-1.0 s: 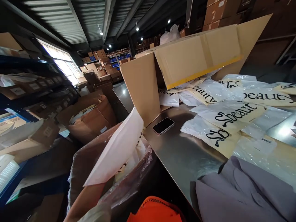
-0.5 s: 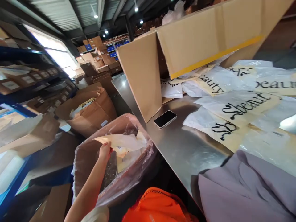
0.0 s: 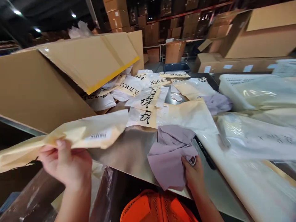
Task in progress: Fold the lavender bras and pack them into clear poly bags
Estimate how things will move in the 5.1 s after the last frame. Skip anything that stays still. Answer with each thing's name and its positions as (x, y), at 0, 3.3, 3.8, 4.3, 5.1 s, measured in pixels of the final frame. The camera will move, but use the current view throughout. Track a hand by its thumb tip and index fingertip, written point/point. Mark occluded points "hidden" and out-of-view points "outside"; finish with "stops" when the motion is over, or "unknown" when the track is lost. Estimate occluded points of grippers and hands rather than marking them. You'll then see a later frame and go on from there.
lavender bra: (172, 155) (162, 149) (162, 149) (161, 150) (183, 124)
cream and white poly bag with barcode: (69, 136) (143, 102) stops
left hand: (79, 134)/(67, 142) (100, 127)/(95, 140) (121, 123)/(119, 136) (143, 141)/(144, 139) (122, 158)/(124, 158)
right hand: (183, 155)/(186, 152) (241, 131)/(248, 137) (207, 137)/(208, 129) unknown

